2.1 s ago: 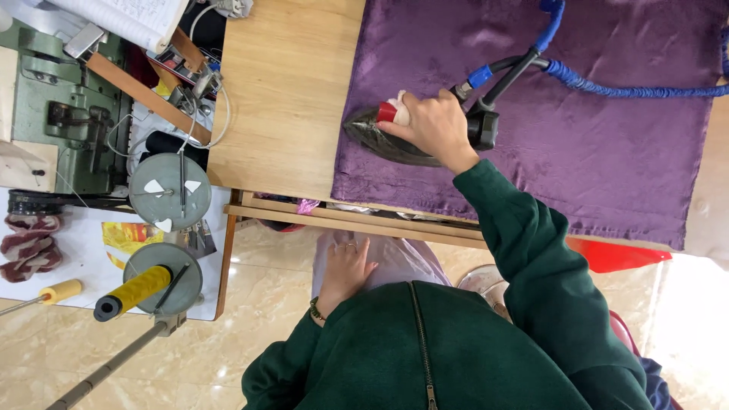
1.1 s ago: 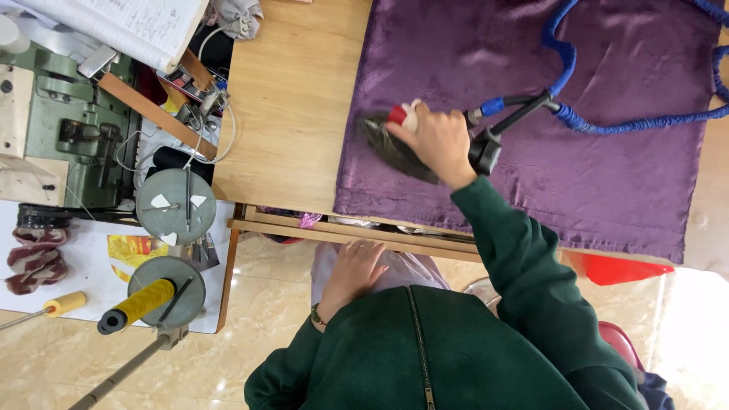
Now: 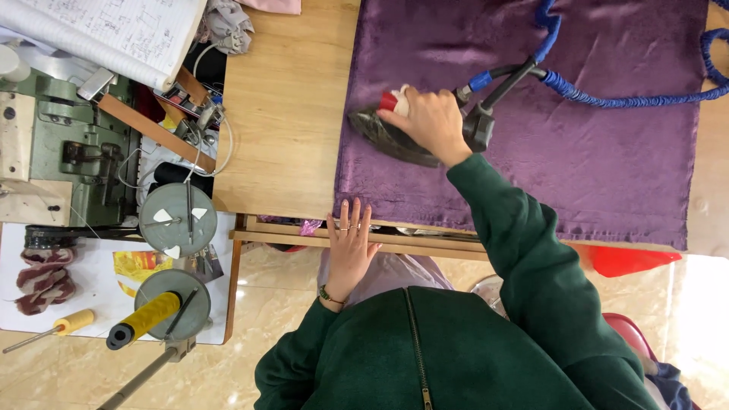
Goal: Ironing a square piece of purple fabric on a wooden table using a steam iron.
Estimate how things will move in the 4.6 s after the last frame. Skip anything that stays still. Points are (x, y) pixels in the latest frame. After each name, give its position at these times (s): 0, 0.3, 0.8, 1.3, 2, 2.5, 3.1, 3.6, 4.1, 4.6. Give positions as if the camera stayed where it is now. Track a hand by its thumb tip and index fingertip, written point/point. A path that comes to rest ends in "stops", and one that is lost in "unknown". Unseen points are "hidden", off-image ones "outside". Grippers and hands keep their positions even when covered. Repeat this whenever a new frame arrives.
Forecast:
steam iron with red handle: (417, 130) (422, 160) (425, 176) (437, 119) (469, 178) (474, 121) (469, 23) outside (450, 86) (417, 122)
left hand: (379, 244)/(370, 206) (381, 248)/(372, 209) (384, 250)/(377, 210) (379, 257)/(372, 217) (390, 246)/(389, 206) (403, 234)/(403, 194) (411, 219)/(400, 184) (407, 223)/(395, 190) (391, 216)/(386, 176) (374, 212)/(375, 178)
right hand: (378, 118)/(410, 104) (383, 157)/(411, 142) (387, 177)/(413, 158) (397, 103)/(433, 86) (433, 171)/(464, 160) (437, 108)/(468, 96) outside outside (410, 68)/(442, 61) (389, 92)/(407, 77)

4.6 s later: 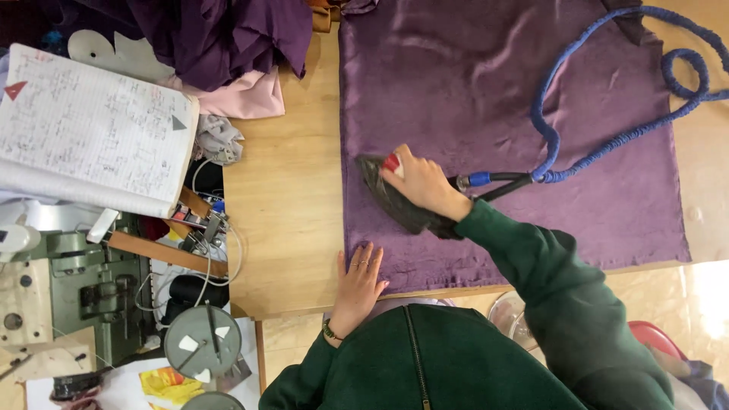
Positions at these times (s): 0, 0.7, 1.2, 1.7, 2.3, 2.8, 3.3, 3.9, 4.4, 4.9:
steam iron with red handle: (412, 196) (384, 87) (382, 69) (384, 123) (386, 204) (400, 226) (391, 151) (377, 82) (394, 60) (433, 98)
left hand: (387, 283)/(381, 251) (378, 273)/(375, 247) (378, 270)/(374, 244) (379, 278)/(376, 249) (382, 289)/(385, 261) (380, 288)/(383, 260) (387, 284)/(388, 257) (384, 272)/(381, 248) stops
right hand: (381, 175)/(395, 156) (361, 35)/(385, 43) (362, 19)/(382, 27) (359, 81)/(380, 88) (358, 179)/(382, 173) (372, 208)/(396, 200) (362, 119)/(387, 117) (355, 34)/(377, 41) (376, 9)/(398, 14) (417, 51)/(438, 58)

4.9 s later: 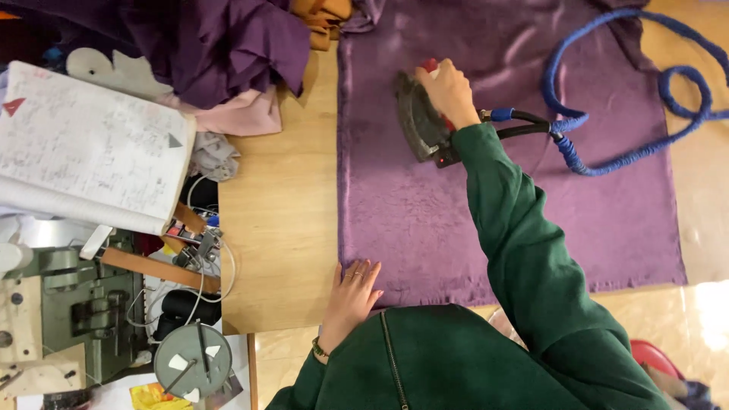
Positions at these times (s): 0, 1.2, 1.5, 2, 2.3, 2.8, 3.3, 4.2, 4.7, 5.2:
steam iron with red handle: (433, 116) (453, 175) (464, 128) (488, 82) (501, 110) (499, 206) (511, 217) (517, 81) (544, 74) (558, 166)
left hand: (382, 291)/(378, 264) (406, 296)/(406, 270) (406, 289)/(402, 265) (404, 287)/(400, 264) (406, 287)/(405, 263) (413, 300)/(417, 271) (427, 300)/(434, 270) (445, 288)/(441, 256) (443, 288)/(437, 258) (443, 296)/(443, 266)
right hand: (417, 71)/(438, 77) (427, 146)/(449, 145) (444, 85)/(464, 95) (481, 31)/(497, 44) (501, 65)/(510, 79) (478, 177)/(497, 178) (484, 190)/(502, 189) (511, 32)/(527, 42) (546, 20)/(553, 36) (550, 123)/(556, 136)

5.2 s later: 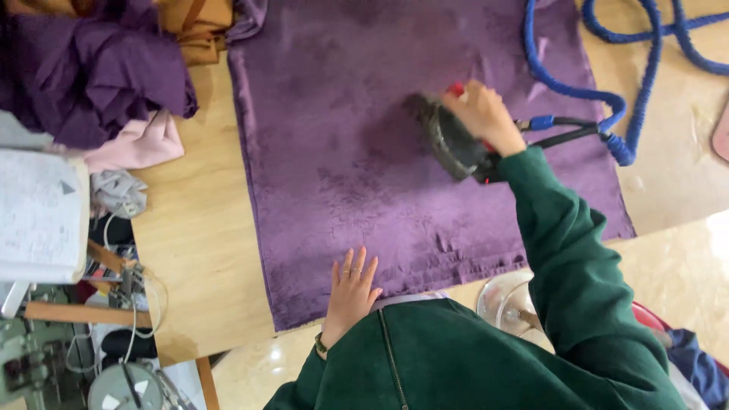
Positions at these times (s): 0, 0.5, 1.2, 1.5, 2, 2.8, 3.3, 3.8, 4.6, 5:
steam iron with red handle: (464, 136) (477, 185) (518, 125) (537, 115) (558, 182) (583, 236) (565, 244) (560, 220) (498, 258) (499, 258)
left hand: (381, 287)/(376, 257) (379, 303)/(382, 272) (439, 294)/(438, 262) (476, 291)/(472, 261) (498, 301)/(495, 272) (496, 334)/(493, 305) (490, 333)/(486, 304) (486, 333)/(482, 304) (476, 339)/(469, 311) (477, 338)/(469, 311)
right hand: (444, 93)/(457, 104) (455, 153)/(477, 154) (499, 87)/(524, 93) (511, 88)/(541, 85) (527, 196)/(532, 172) (552, 255)/(546, 226) (534, 268)/(525, 241) (529, 230)/(538, 206) (469, 284)/(462, 256) (473, 282)/(472, 254)

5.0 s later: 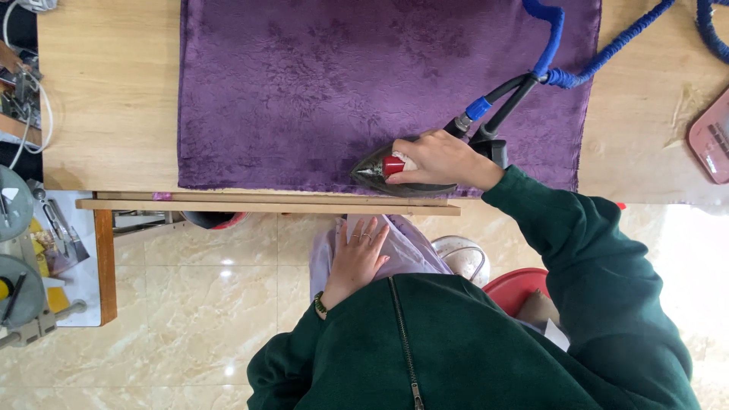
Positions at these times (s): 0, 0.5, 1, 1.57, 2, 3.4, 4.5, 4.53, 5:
steam iron with red handle: (426, 166) (414, 120) (338, 153) (334, 162) (326, 157) (327, 150) (393, 176) (394, 176) (457, 158)
left hand: (387, 255)/(387, 228) (379, 254)/(375, 224) (369, 256)/(361, 226) (367, 257)/(359, 225) (363, 255)/(354, 227) (360, 260)/(351, 229) (371, 262)/(369, 232) (372, 262)/(371, 232) (408, 237)/(410, 209)
right hand: (391, 183)/(402, 158) (381, 102)/(402, 86) (301, 165)/(315, 141) (300, 182)/(311, 154) (290, 171)/(302, 146) (285, 162)/(302, 141) (357, 190)/(366, 162) (358, 190)/(364, 161) (429, 138)/(444, 119)

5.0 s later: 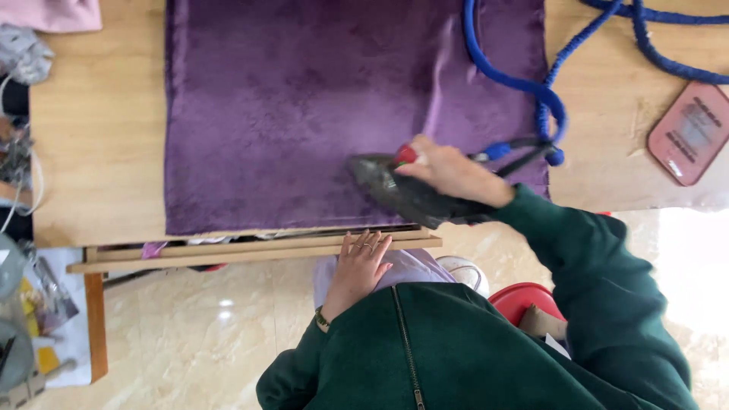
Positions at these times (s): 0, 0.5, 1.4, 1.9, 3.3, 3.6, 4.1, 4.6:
steam iron with red handle: (425, 188) (601, 137) (524, 133) (525, 79) (511, 132) stops
square purple satin fabric: (355, 77) (355, 77) (355, 77) (355, 77) (355, 77) (355, 77) (354, 57) (354, 46)
left hand: (392, 265)/(391, 238) (407, 215)/(403, 184) (292, 85)/(268, 60) (351, 54)/(340, 25) (405, 189)/(410, 151) (404, 189)/(410, 150) (407, 186)/(412, 148) (391, 138)/(387, 104)
right hand: (397, 172)/(410, 152) (584, 97)/(606, 100) (523, 86)/(539, 92) (531, 41)/(540, 52) (509, 86)/(523, 93) (542, 18)/(536, 7) outside (530, 91)/(509, 71)

